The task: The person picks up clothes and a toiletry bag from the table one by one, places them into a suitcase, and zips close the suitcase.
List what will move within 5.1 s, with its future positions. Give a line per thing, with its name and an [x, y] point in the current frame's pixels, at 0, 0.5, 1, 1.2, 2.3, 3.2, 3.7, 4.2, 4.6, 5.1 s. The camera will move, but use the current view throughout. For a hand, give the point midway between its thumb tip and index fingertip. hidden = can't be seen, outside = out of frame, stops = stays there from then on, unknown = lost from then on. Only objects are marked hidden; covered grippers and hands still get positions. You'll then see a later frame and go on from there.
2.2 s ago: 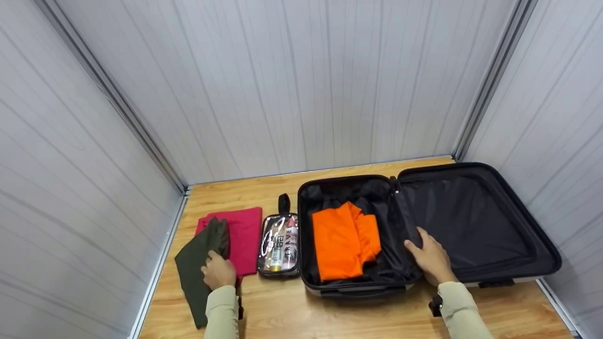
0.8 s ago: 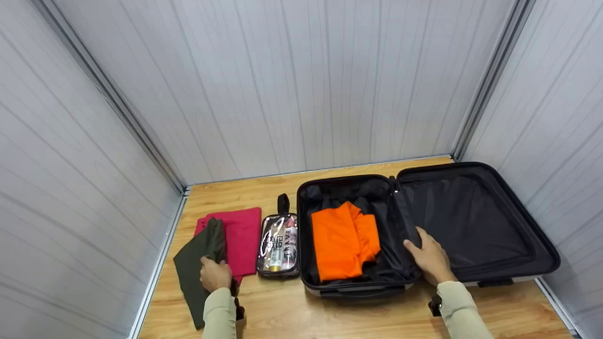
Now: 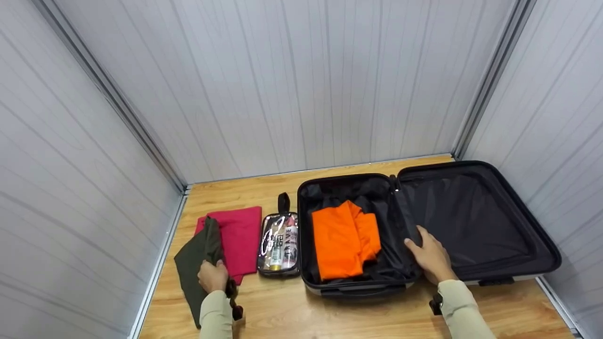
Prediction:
left hand: [208, 259] [202, 261] [197, 262] [195, 262] [191, 262] [188, 259] [188, 259] [187, 257] [185, 257] [182, 255]

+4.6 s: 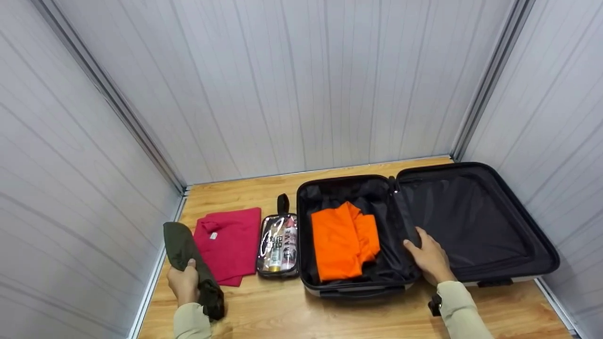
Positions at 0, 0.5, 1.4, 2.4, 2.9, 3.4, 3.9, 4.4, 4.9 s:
dark green folded shirt: [189, 262] [188, 261] [187, 259] [188, 255] [189, 253] [190, 251] [192, 248] [198, 243] [203, 238]
left hand: [184, 258] [182, 256] [177, 252] [177, 246] [178, 245] [179, 242] [181, 238] [189, 234] [195, 230]

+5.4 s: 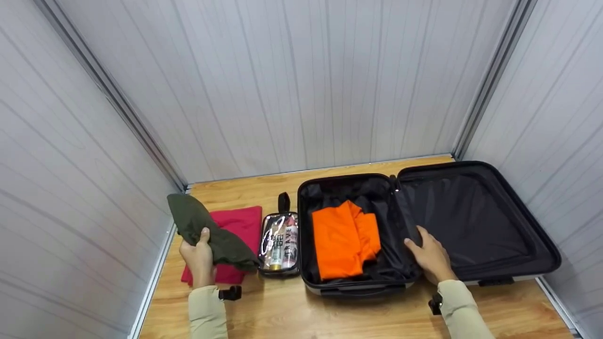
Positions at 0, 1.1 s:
dark green folded shirt: [208, 234] [225, 224]
left hand: [199, 224] [216, 213]

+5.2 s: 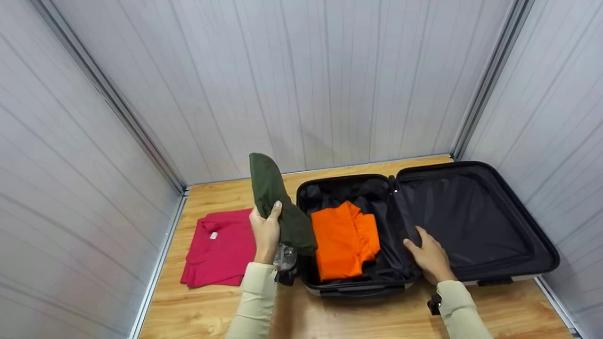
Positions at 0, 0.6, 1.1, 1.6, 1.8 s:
dark green folded shirt: [280, 207] [290, 207] [294, 208] [299, 211] [301, 213]
left hand: [274, 197] [286, 199] [291, 200] stops

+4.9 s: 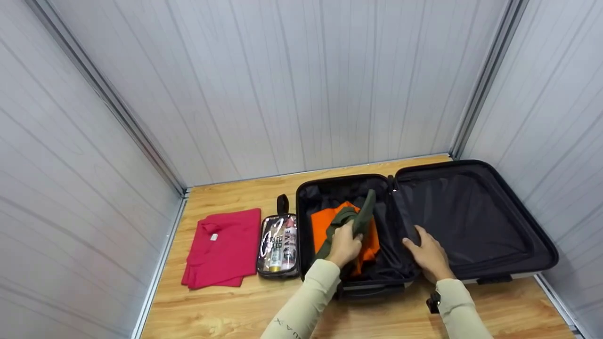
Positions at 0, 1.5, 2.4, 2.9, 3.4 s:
dark green folded shirt: [350, 229] [360, 240] stops
left hand: [360, 228] [382, 262] [383, 250] [381, 263] [378, 264]

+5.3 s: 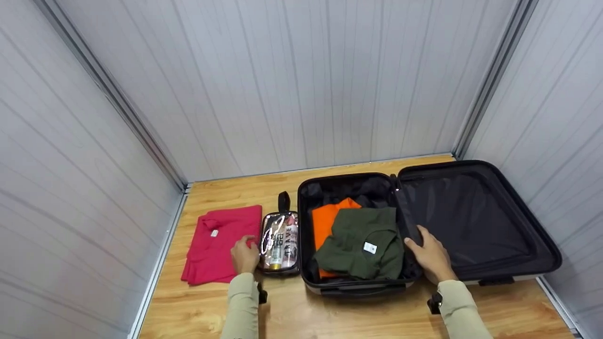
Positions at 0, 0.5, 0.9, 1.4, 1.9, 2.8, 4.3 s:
left hand: [251, 238] [252, 246] [250, 248] [245, 253] [250, 251] [239, 243] [244, 243]

